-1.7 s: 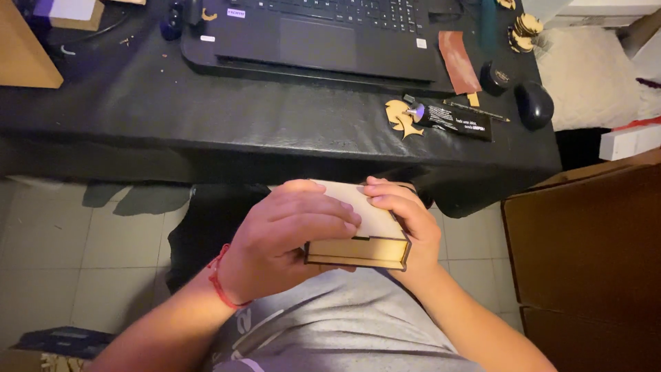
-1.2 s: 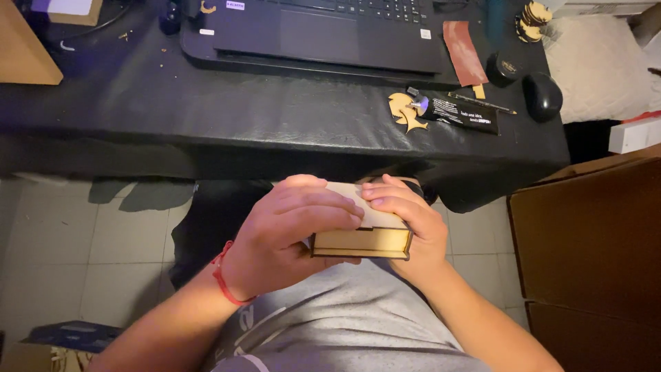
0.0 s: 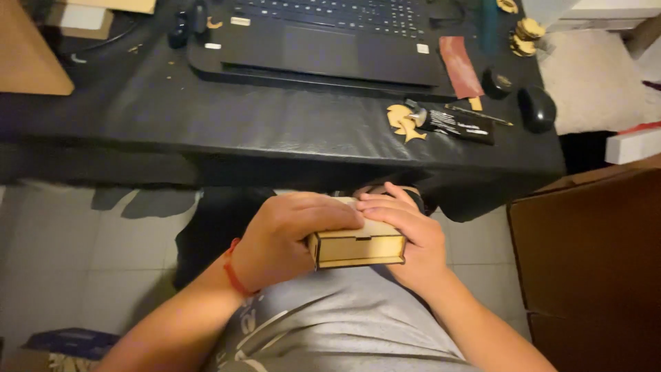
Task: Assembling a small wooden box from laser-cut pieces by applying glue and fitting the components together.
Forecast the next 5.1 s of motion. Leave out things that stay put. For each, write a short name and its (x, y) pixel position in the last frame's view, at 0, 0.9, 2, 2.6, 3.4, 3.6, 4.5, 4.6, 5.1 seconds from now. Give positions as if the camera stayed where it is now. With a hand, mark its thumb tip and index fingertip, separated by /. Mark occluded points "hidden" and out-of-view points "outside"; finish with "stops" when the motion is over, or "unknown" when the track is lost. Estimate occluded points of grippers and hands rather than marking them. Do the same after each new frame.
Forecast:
small laser-cut wooden box: (355, 235) (350, 240) (381, 234) (391, 253) (383, 260) (371, 234) (384, 279) (381, 279) (363, 286)
left hand: (349, 235)/(361, 224) (345, 258)/(358, 225) (374, 256)/(351, 192) (391, 299)/(392, 220) (389, 294)/(386, 208) (379, 269)/(374, 190) (330, 339)/(320, 257) (330, 336)/(317, 261) (326, 331)/(327, 240)
right hand: (362, 237)/(363, 217) (367, 280)/(374, 238) (390, 251)/(438, 201) (411, 235)/(394, 201) (406, 246)/(409, 185) (407, 278)/(395, 178) (434, 344)/(454, 281) (429, 346)/(449, 282) (402, 346)/(430, 265)

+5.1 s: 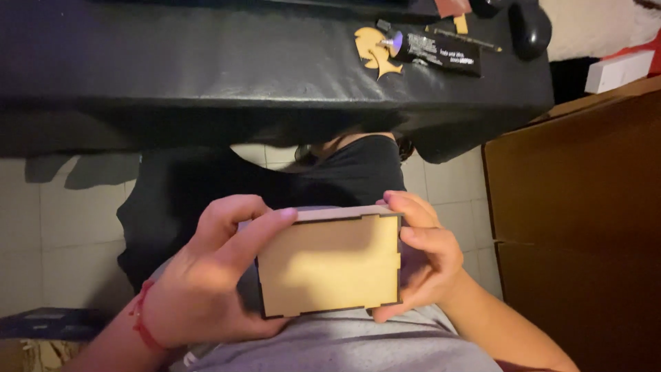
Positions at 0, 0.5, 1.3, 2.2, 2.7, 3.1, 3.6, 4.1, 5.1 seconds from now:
small laser-cut wooden box: (329, 262) (328, 268) (323, 266) (325, 256) (336, 266) (339, 261) (332, 268) (333, 265) (217, 136)
left hand: (291, 313)/(281, 214) (294, 312)/(293, 225) (289, 311)/(290, 220) (306, 304)/(294, 209) (315, 312)/(311, 243) (330, 294)/(340, 222) (325, 282)/(346, 232) (313, 289)/(338, 232) (184, 169)/(252, 141)
right hand: (378, 321)/(407, 233) (373, 324)/(401, 240) (372, 322)/(394, 223) (349, 312)/(397, 237) (357, 318)/(438, 277) (349, 310)/(416, 271) (350, 314)/(402, 248) (348, 313)/(399, 250) (244, 266)/(243, 155)

